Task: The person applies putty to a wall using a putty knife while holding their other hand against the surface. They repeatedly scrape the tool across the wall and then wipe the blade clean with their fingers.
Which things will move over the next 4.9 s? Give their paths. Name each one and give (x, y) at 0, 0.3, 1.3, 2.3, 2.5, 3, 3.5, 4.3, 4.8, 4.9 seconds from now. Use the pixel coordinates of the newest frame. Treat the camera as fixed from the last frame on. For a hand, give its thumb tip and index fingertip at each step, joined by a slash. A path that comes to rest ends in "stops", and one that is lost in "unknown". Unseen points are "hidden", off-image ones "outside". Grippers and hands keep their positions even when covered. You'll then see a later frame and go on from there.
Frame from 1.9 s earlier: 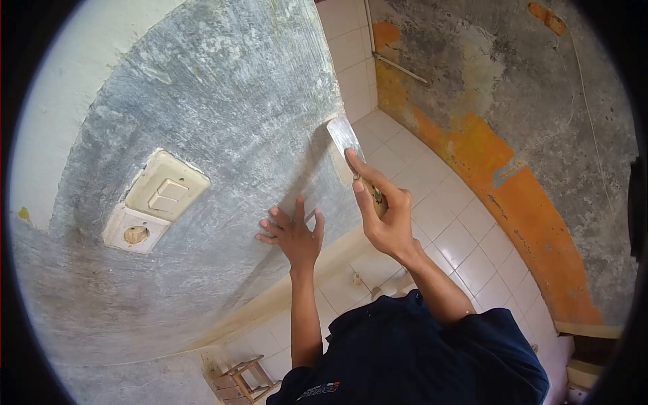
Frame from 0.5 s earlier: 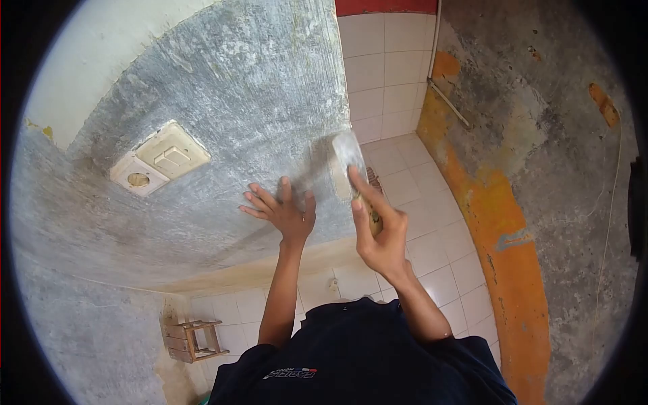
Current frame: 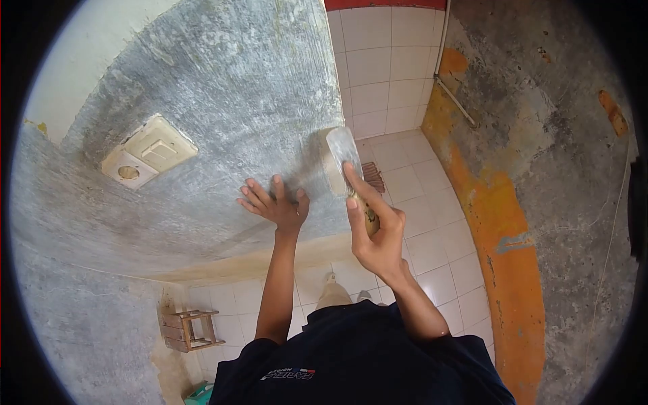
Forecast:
metal putty knife with yellowish handle: (351, 175) (350, 180) (342, 182) (348, 210) (348, 225) (347, 217) (346, 220) (345, 217) (345, 219) (348, 210)
left hand: (301, 189)/(276, 174) (298, 189)/(275, 174) (300, 190)/(280, 174) (306, 198)/(286, 181) (305, 200)/(283, 183) (310, 201)/(284, 186) (313, 203)/(292, 186) (313, 202)/(283, 188) stops
right hand: (352, 202)/(349, 169) (350, 206)/(348, 174) (341, 204)/(346, 175) (346, 232)/(347, 203) (347, 242)/(349, 216) (344, 232)/(348, 213) (344, 236)/(348, 218) (343, 232)/(346, 215) (343, 231)/(346, 213) (345, 225)/(348, 206)

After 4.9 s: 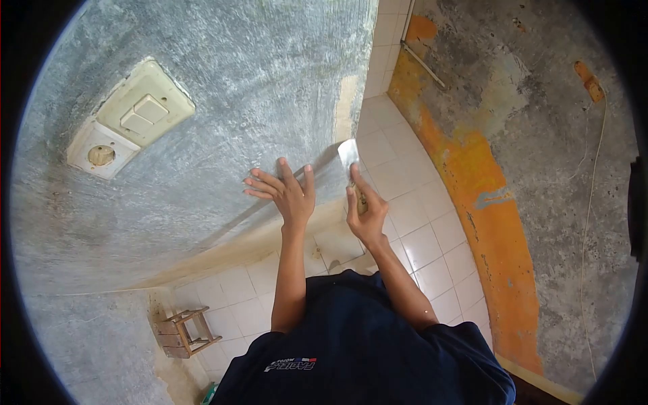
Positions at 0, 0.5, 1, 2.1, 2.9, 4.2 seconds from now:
right hand: (351, 186)/(354, 166) (353, 192)/(354, 173) (351, 198)/(352, 179) (349, 195)/(351, 177) (351, 194)/(354, 174) (353, 182)/(355, 161)

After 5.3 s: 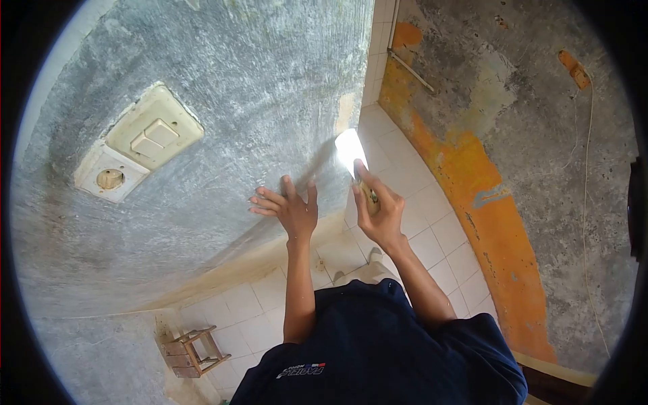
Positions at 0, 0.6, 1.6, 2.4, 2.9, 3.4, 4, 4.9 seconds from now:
metal putty knife with yellowish handle: (357, 168) (356, 177) (356, 177) (358, 181) (363, 152) (361, 162) (363, 157) (361, 151)
right hand: (357, 189)/(361, 163) (355, 197)/(357, 173) (356, 196)/(357, 172) (356, 197)/(357, 174) (360, 176)/(365, 145) (361, 185)/(364, 158) (362, 182)/(366, 151) (358, 178)/(362, 145)

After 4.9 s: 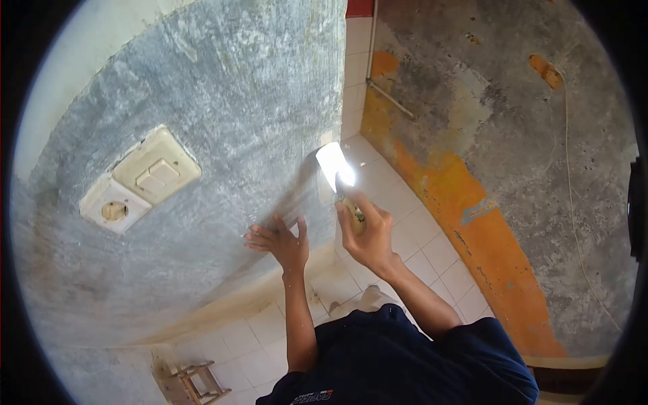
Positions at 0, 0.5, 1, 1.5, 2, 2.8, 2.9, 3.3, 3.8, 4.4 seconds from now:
metal putty knife with yellowish handle: (342, 183) (345, 190) (387, 248) (372, 251) (350, 226) (352, 218) (343, 225) (324, 243) (333, 243) (328, 227)
left hand: (302, 221)/(272, 211) (305, 224)/(274, 216) (373, 273)/(368, 267) (385, 258)/(375, 251) (358, 239)/(340, 223) (361, 225)/(343, 214) (353, 232)/(337, 224) (330, 253)/(310, 242) (304, 270)/(293, 252) (257, 252)/(242, 232)
right hand: (341, 208)/(343, 178) (348, 212)/(348, 185) (394, 260)/(387, 235) (385, 267)/(380, 233) (374, 201)/(373, 181) (360, 187)/(351, 178) (362, 191)/(353, 183) (354, 222)/(342, 224) (331, 250)/(330, 225) (320, 237)/(331, 217)

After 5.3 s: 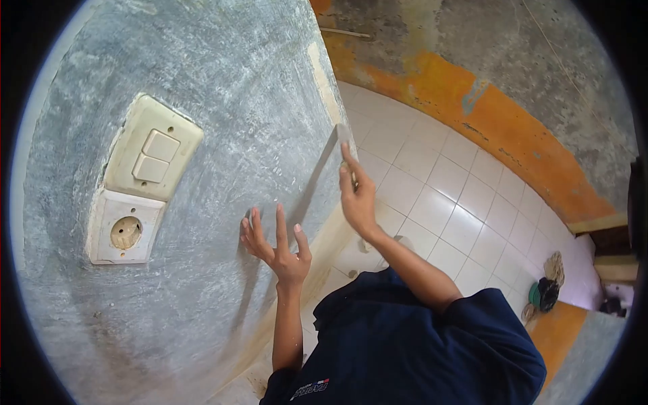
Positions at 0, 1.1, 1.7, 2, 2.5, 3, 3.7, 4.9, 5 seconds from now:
metal putty knife with yellowish handle: (348, 157) (357, 146) (356, 144) (349, 155) (358, 144) (352, 152) (350, 151) (363, 140) (347, 158)
left hand: (295, 228)/(278, 208) (302, 197)/(283, 176) (300, 194)/(281, 175) unknown
right hand: (342, 170)/(344, 148) (354, 160)/(353, 139) (350, 164)/(349, 141) (348, 169)/(346, 147) (353, 159)/(352, 137) (350, 167)/(348, 142) (349, 168)/(346, 147) (361, 160)/(359, 142) (351, 176)/(349, 155)

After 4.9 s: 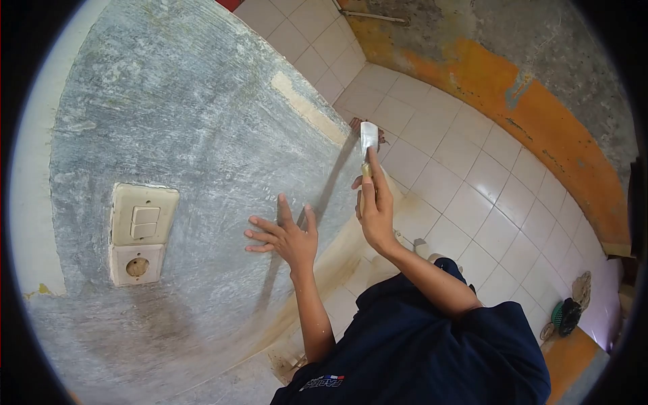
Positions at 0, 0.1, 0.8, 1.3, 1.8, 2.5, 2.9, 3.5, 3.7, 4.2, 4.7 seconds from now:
metal putty knife with yellowish handle: (368, 159) (349, 179) (350, 178) (352, 177) (349, 182) (346, 184) (352, 178) (362, 165) (346, 184) (345, 186) (356, 171)
right hand: (362, 184)/(364, 160) (351, 199)/(352, 174) (348, 197)/(348, 172) (346, 196)/(347, 170) (349, 194)/(347, 169) (344, 198)/(345, 172) (349, 191)/(349, 166) (359, 177)/(362, 154) (343, 198)/(344, 171) (341, 202)/(341, 175) (355, 185)/(356, 161)

